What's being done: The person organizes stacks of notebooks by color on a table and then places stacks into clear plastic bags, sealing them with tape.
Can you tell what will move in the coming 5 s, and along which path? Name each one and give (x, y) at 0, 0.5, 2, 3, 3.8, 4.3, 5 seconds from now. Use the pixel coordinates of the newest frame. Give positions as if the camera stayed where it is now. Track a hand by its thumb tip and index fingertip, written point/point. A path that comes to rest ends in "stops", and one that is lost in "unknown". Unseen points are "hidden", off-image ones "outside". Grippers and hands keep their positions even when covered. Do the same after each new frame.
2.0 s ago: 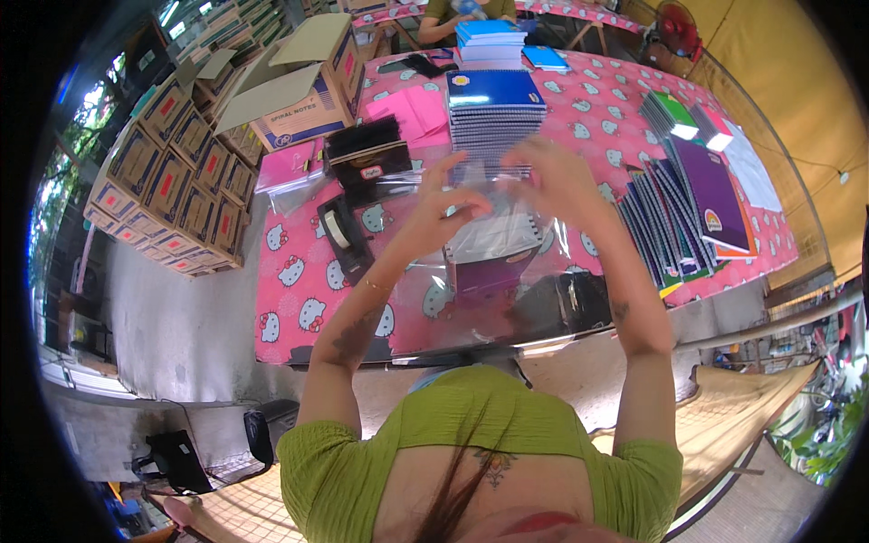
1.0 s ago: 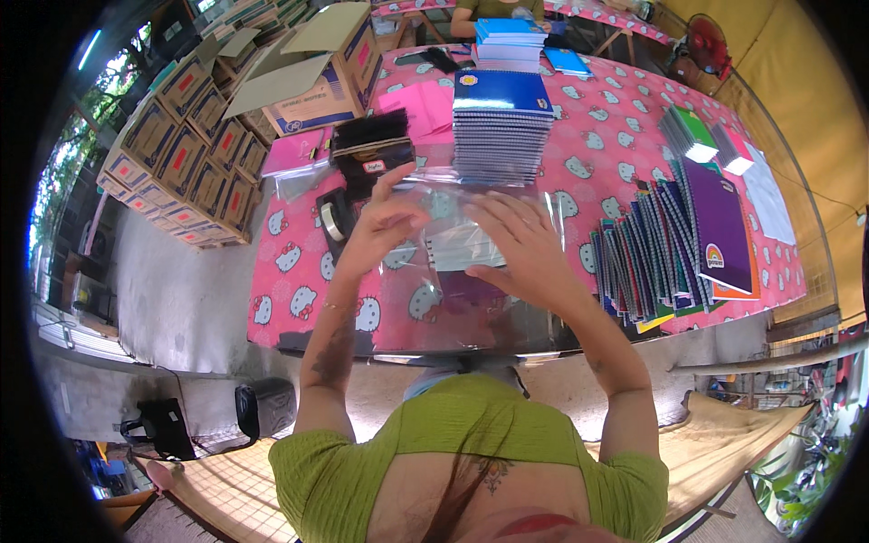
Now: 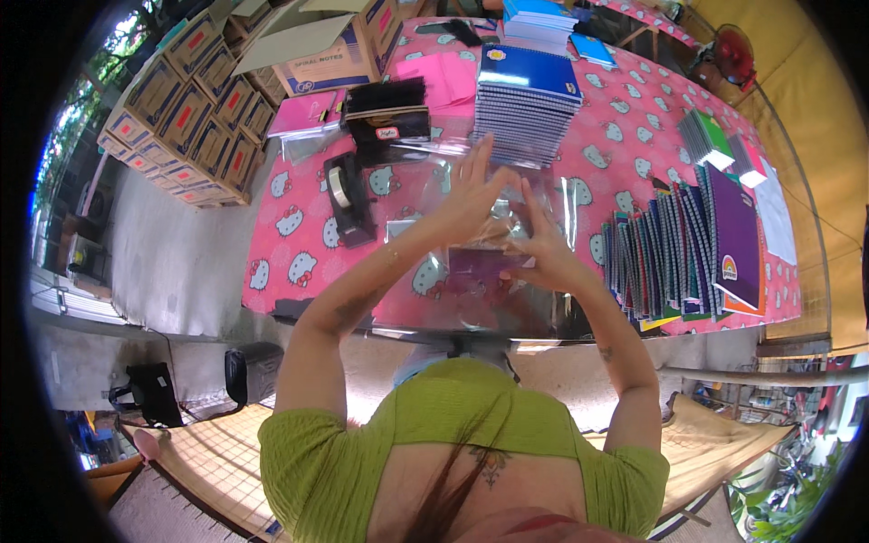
plastic-wrapped purple notebook bundle: (489, 258) (487, 244) (491, 237) (490, 239) (492, 243) (495, 243) (275, 197)
left hand: (513, 220)/(521, 182) (467, 176)/(468, 165) (499, 181)/(497, 187) (440, 208)/(432, 195) (487, 201)/(497, 186) (443, 207)/(447, 188) (249, 204)/(250, 214)
right hand: (505, 278)/(490, 237) (496, 196)/(501, 175) (514, 211)/(510, 196) (513, 212)/(509, 194) (511, 220)/(517, 184) (533, 250)/(550, 202) (626, 217)/(637, 160)

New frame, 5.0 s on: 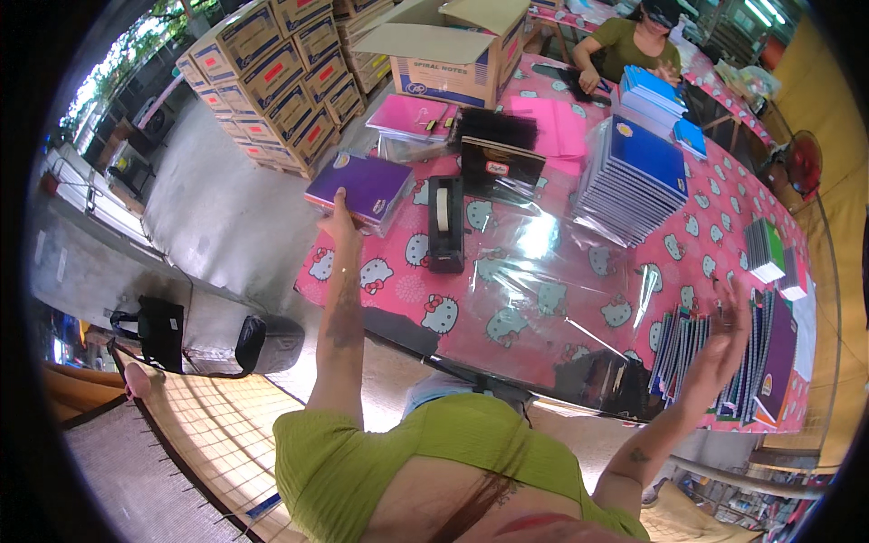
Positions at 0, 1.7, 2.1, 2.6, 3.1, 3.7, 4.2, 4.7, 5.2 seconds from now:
plastic-wrapped purple notebook bundle: (360, 189) (375, 201) stops
notebook stack with purple and blue covers: (777, 356) (789, 356) (725, 381) (571, 332) (570, 336) (584, 344) (577, 323) (573, 311) (577, 312)
clear plastic wrapping sheet: (546, 292) (546, 292) (546, 292) (546, 292) (546, 292) (546, 292) (546, 292) (546, 292) (569, 313)
left hand: (338, 189)/(333, 199) (736, 377)/(772, 376) (667, 364)/(697, 342) (542, 352)/(545, 292) (541, 345)/(546, 287) (568, 353)/(579, 308) (562, 301)/(541, 301) (542, 281)/(524, 280) (483, 351)/(488, 341)
right hand: (723, 337)/(737, 286) (811, 358)/(802, 337) (783, 398)/(783, 318) (569, 360)/(619, 319) (568, 354)/(609, 322) (565, 355)/(599, 318) (602, 338)/(593, 334) (600, 330)/(599, 336) (563, 393)/(567, 389)

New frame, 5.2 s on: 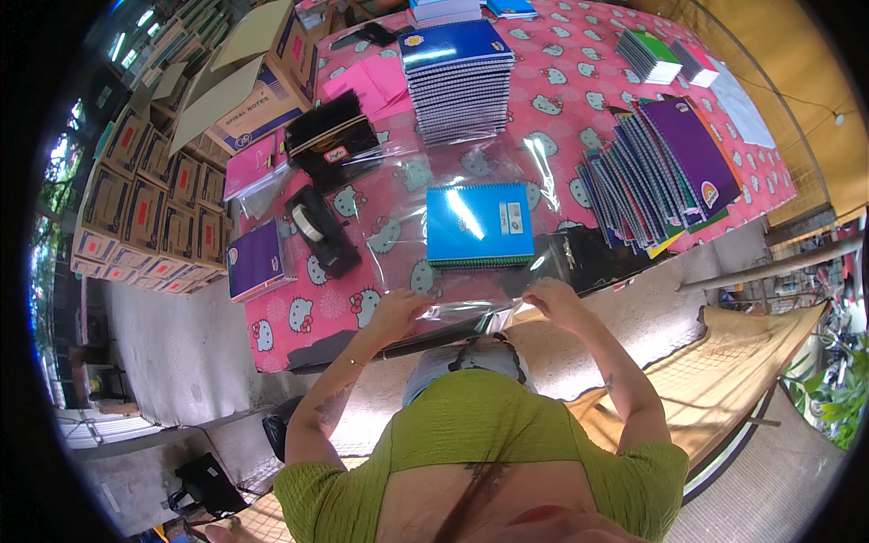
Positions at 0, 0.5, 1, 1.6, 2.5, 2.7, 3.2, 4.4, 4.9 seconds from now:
clear plastic wrapping sheet: (468, 231) (466, 245) (454, 255) (476, 195) (472, 191) (466, 197) (471, 225) (456, 231) (429, 249)
left hand: (428, 314)/(426, 303) (427, 318)/(429, 309) (412, 306)/(415, 289) (425, 179)/(422, 172) (467, 163)/(467, 156) (472, 159)/(469, 156) (475, 209)/(478, 199) (484, 243)/(473, 216) (325, 251)/(328, 249)
right hand: (526, 302)/(527, 295) (519, 306)/(520, 295) (530, 299)/(533, 285) (456, 281)/(460, 246) (457, 281)/(456, 248) (462, 278)/(460, 246) (457, 278)/(457, 245) (494, 275)/(495, 229) (500, 269)/(497, 226)

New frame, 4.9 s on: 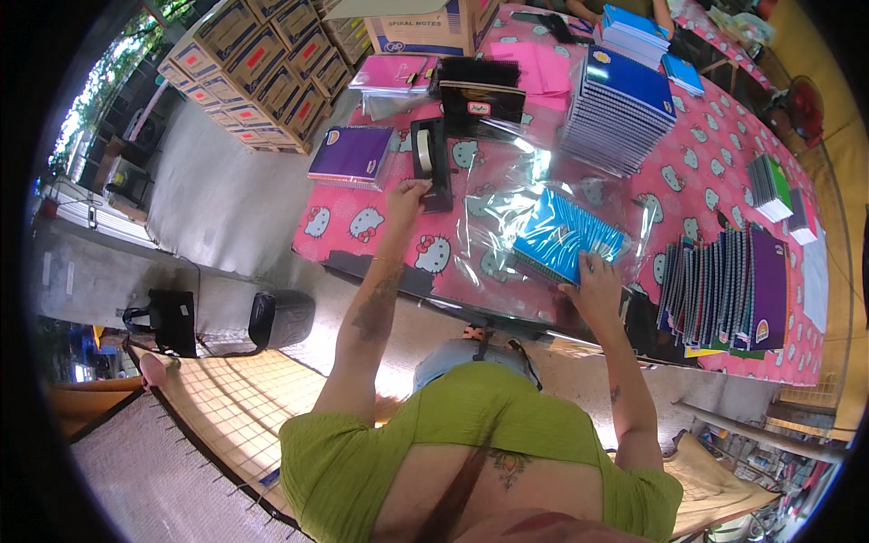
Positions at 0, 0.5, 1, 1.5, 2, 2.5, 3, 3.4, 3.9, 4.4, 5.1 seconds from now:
notebook stack with purple and blue covers: (569, 240) (562, 241) (562, 240) (576, 237) (572, 227) (568, 224) (557, 220) (559, 218) (563, 223) stops
clear plastic wrapping sheet: (559, 239) (563, 241) (568, 241) (585, 236) (580, 219) (572, 216) (555, 212) (555, 210) (561, 209) (573, 207) (574, 208)
left hand: (426, 184)/(428, 184) (505, 227)/(501, 228) (568, 254)/(544, 248) (538, 242)/(553, 227) (524, 194)/(556, 180) (428, 182)/(430, 185) (431, 190)/(426, 185) (411, 204)/(406, 203) (523, 170)/(543, 164) (578, 189)/(590, 185) (541, 175)/(553, 167)
right hand: (564, 292)/(584, 255) (557, 290)/(577, 258) (563, 279)/(582, 254) (630, 180)/(612, 199) (632, 236)/(631, 217) (561, 207)/(567, 184) (531, 211)/(545, 177) (534, 209)/(548, 175) (557, 222)/(563, 202) (582, 250)/(590, 214) (580, 239)/(584, 231)

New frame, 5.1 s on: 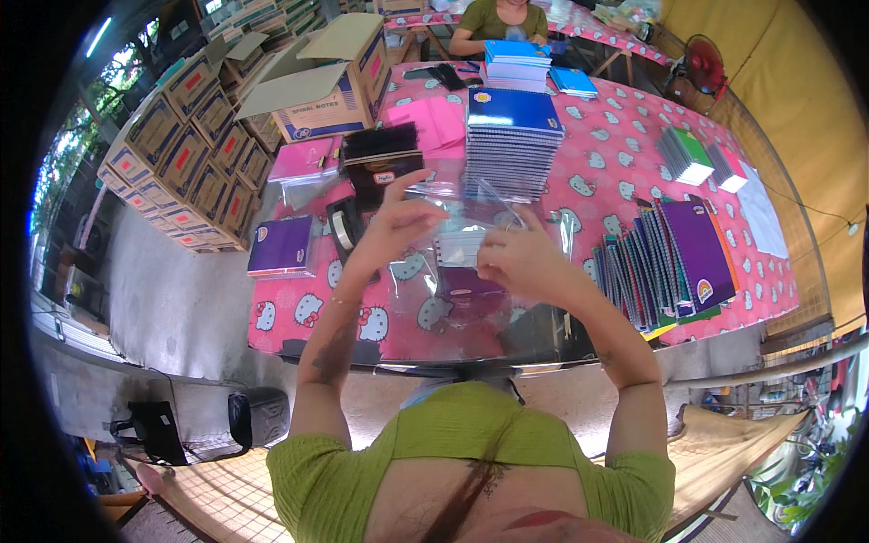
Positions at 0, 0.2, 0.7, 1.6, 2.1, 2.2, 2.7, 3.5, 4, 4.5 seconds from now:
left hand: (437, 228)/(445, 218) (476, 231)/(485, 225) (482, 237)/(490, 230) (451, 228)/(451, 220) (471, 237)/(476, 218) (477, 253)/(480, 231) (470, 256)/(469, 236) (443, 202)/(440, 197) (344, 268)/(344, 266) (420, 243)/(411, 239)
right hand: (489, 275)/(490, 266) (493, 298)/(492, 289) (499, 290)/(479, 259) (473, 206)/(452, 171) (493, 237)/(480, 210) (503, 257)/(495, 219) (496, 260)/(493, 243) (491, 233)/(487, 212) (493, 231)/(487, 211) (491, 234)/(491, 198)

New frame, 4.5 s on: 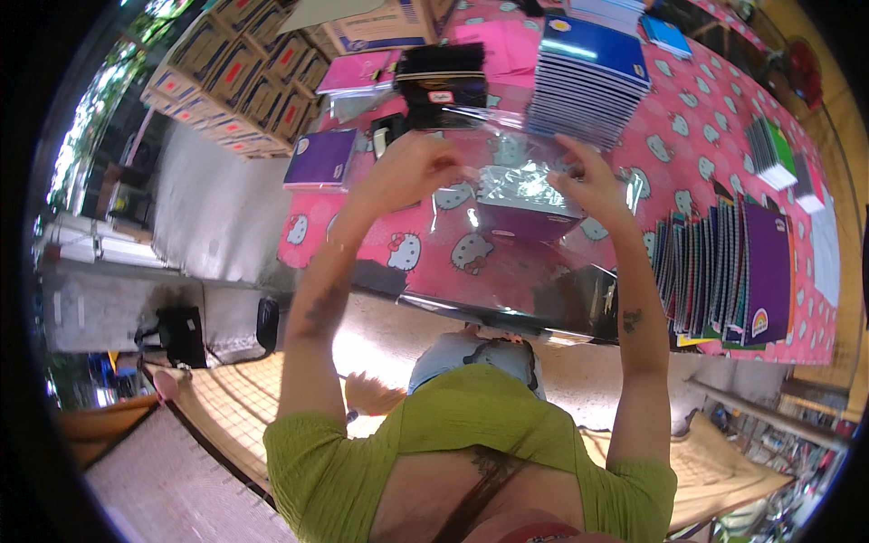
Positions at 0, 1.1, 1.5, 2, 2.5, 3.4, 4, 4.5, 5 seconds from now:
notebook stack with purple and blue covers: (527, 201) (555, 200) (533, 236) (509, 253) (508, 245) (529, 239) (529, 232) (535, 235) (525, 239)
clear plastic wrapping sheet: (525, 190) (555, 200) (532, 227) (503, 244) (504, 237) (536, 222) (529, 205) (536, 211) (526, 230)
left hand: (466, 175)/(457, 169) (550, 207)/(541, 155) (504, 224)/(492, 173) (397, 173)/(399, 178) (420, 191)/(420, 178) (544, 200)/(555, 194) (515, 190)/(520, 160) (515, 199)/(526, 175) (511, 244)/(520, 221)
right hand: (551, 179)/(559, 139) (536, 234)/(506, 222) (560, 237)/(566, 212) (512, 233)/(516, 202) (491, 231)/(498, 201) (549, 268)/(540, 226) (538, 174)/(541, 155) (553, 202)/(543, 151) (544, 242)/(543, 226)

